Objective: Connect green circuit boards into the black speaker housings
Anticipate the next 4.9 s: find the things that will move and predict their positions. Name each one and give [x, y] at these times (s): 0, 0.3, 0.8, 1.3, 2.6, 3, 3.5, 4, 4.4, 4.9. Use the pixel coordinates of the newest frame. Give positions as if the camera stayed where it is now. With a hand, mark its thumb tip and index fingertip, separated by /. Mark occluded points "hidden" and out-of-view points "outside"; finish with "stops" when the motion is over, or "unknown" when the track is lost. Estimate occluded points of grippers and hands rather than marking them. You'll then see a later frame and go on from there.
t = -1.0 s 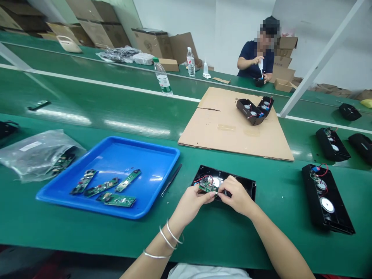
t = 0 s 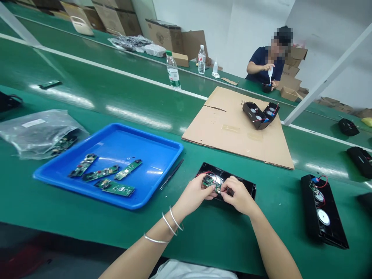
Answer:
right hand: [223, 193]/[223, 195] [223, 191]/[222, 196] [223, 189]/[220, 196] [221, 187]/[219, 194] [240, 200]/[237, 203] [233, 190]/[230, 192] [221, 189]/[224, 182] [225, 183]/[220, 184] [218, 189]/[216, 191] [218, 187]/[215, 189]

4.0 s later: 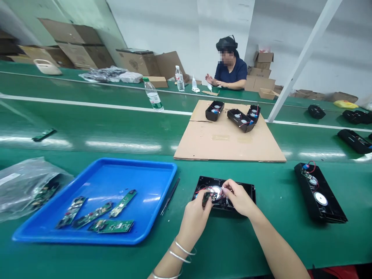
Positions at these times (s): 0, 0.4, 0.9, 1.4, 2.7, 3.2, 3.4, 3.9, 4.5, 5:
black speaker housing: [225, 195] [225, 195] [225, 195] [225, 195] [285, 133] [290, 138] stops
green circuit board: [209, 197] [207, 195] [200, 196] [191, 196] [278, 121] [284, 127] stops
black speaker housing: [239, 120] [239, 120] [239, 120] [239, 120] [239, 120] [239, 119] [237, 124] [230, 140] [228, 189] [228, 188]
green circuit board: [123, 203] [123, 203] [123, 203] [123, 203] [123, 203] [123, 203] [123, 203] [123, 203] [130, 194] [168, 207]
right hand: [224, 189]/[220, 192] [219, 197]/[217, 200] [218, 195]/[216, 198] [216, 194]/[213, 195] [279, 140]/[292, 135] [241, 129]/[243, 124] unknown

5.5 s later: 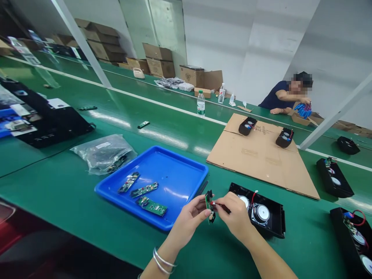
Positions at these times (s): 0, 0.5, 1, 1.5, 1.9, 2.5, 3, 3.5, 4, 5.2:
green circuit board: [210, 206] [210, 209] [209, 212] [214, 214] [234, 215] [238, 204] [237, 201] [238, 200] [239, 199] [240, 197]
left hand: [211, 209]/[213, 197] [213, 209]/[216, 201] [214, 213]/[216, 208] [219, 221]/[216, 209] [241, 221]/[236, 211] [244, 207]/[238, 199] [242, 202]/[239, 195] [243, 203]/[242, 195] [244, 203]/[245, 196] [246, 200]/[242, 191]
right hand: [217, 203]/[212, 208] [216, 206]/[213, 211] [213, 211]/[214, 215] [228, 206]/[225, 208] [257, 206]/[254, 200] [249, 196]/[248, 200] [249, 205]/[248, 208] [246, 208]/[246, 211] [245, 207]/[246, 214] [250, 205]/[247, 206]

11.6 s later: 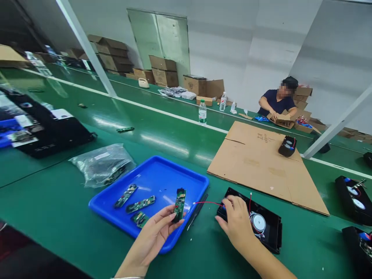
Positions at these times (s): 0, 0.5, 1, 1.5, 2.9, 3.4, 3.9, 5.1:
green circuit board: [180, 205] [184, 230] [201, 220] [206, 222] [213, 219] [230, 243] [234, 216] [239, 207]
left hand: [179, 215]/[177, 206] [191, 239]/[190, 221] [207, 223]/[202, 211] [208, 225]/[206, 213] [211, 226]/[209, 220] [235, 248]/[230, 233] [241, 222]/[235, 209] [241, 214]/[241, 201]
right hand: [216, 216]/[218, 204] [207, 224]/[201, 225] [215, 221]/[211, 224] [216, 222]/[213, 225] [216, 223]/[212, 228] [256, 223]/[252, 220] [258, 213]/[257, 219] [244, 215]/[245, 220]

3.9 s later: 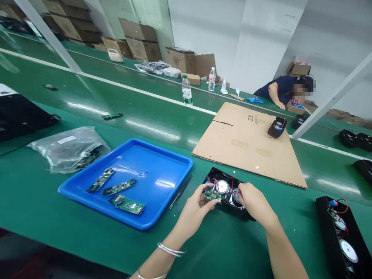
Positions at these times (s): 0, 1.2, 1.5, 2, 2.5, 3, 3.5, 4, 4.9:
green circuit board: [213, 195] [220, 186] [219, 187] [217, 189] [219, 186] [216, 185] [218, 186] [223, 186] [222, 186]
left hand: [218, 199]/[215, 188] [221, 192]/[223, 180] [220, 192]/[223, 180] [222, 192]/[225, 184] [221, 190]/[218, 182] [222, 187]/[217, 182] [222, 189]/[218, 180] [225, 191]/[224, 179] [225, 190]/[225, 182]
right hand: [240, 191]/[239, 196] [227, 193]/[227, 198] [226, 193]/[227, 197] [226, 194]/[222, 189] [230, 184]/[227, 178] [227, 189]/[226, 193] stops

